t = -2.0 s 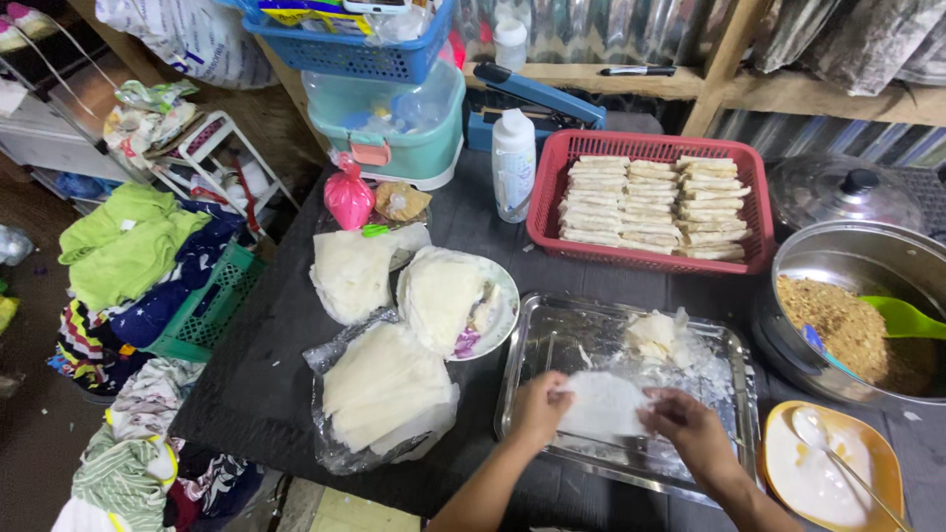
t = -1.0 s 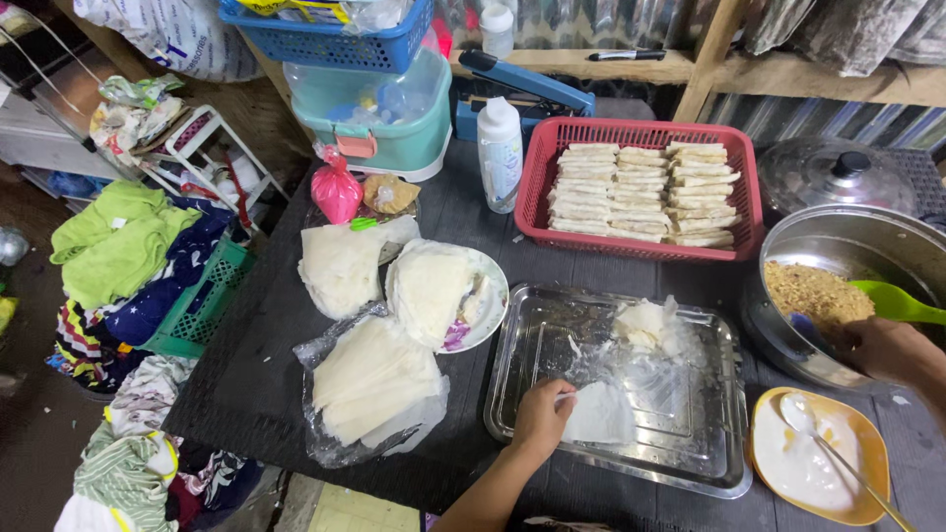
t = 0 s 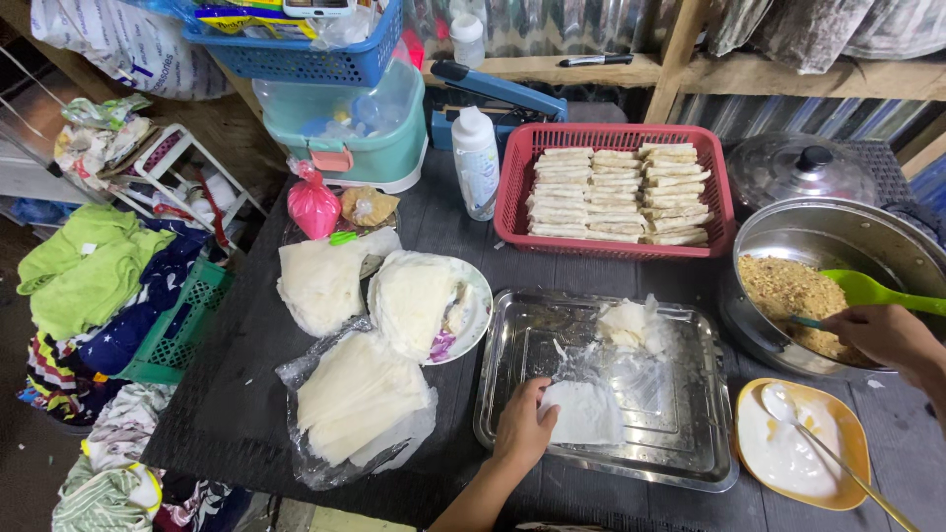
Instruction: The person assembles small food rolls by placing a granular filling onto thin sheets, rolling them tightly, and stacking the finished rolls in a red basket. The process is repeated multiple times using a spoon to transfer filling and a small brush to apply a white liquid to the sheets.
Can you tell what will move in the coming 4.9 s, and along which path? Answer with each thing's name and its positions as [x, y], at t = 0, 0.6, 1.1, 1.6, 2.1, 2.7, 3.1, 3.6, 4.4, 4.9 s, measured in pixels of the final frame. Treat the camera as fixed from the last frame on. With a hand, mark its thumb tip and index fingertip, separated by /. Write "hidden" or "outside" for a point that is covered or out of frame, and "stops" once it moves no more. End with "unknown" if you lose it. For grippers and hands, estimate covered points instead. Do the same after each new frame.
small blue spoon with teal handle: [810, 322] [771, 301] [604, 408] [589, 419] [617, 417] [581, 421] [596, 415] [742, 323] [801, 332] [801, 332]
left hand: [557, 409]/[545, 380] [548, 421]/[562, 421] [535, 429]/[545, 415] [546, 426]/[542, 422] [541, 427]/[540, 426] [541, 424]/[539, 425] [542, 426]/[539, 426] stops
right hand: [822, 326]/[826, 328] [806, 318]/[805, 312] [626, 417]/[625, 411] [612, 440]/[608, 420] [647, 449]/[644, 433] [615, 445]/[611, 425] [624, 442]/[621, 426] [765, 383]/[763, 370] [655, 368]/[650, 356] [644, 367]/[652, 348]

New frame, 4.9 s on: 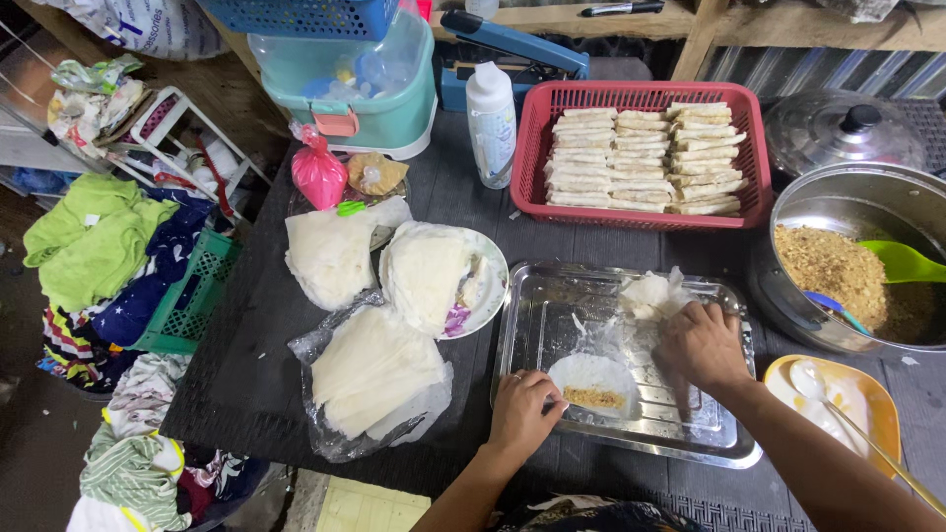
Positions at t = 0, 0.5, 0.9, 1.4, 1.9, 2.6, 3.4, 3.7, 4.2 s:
left hand: [563, 406]/[556, 403] [564, 405]/[556, 404] [563, 403]/[555, 401] [562, 389]/[555, 389] [571, 374]/[576, 354] [598, 422]/[604, 392] [592, 433]/[586, 419] [596, 426]/[592, 393] [570, 393]/[569, 381]
right hand: [665, 345]/[674, 325] [597, 408]/[586, 388] [616, 416]/[616, 391] [631, 411]/[626, 395] [621, 402]/[602, 374] [627, 406]/[620, 386] [619, 401]/[618, 377] [620, 407]/[615, 377] [593, 429]/[596, 394]

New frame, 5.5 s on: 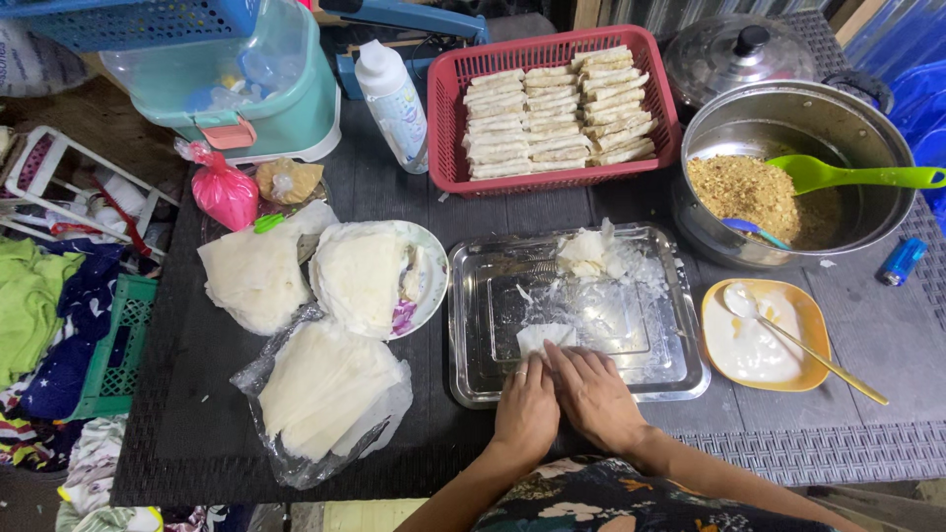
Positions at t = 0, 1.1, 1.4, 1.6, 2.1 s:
right hand: [562, 390]/[554, 342] [615, 357]/[562, 323] [610, 344]/[553, 319] [595, 344]/[540, 321] [664, 402]/[657, 363]

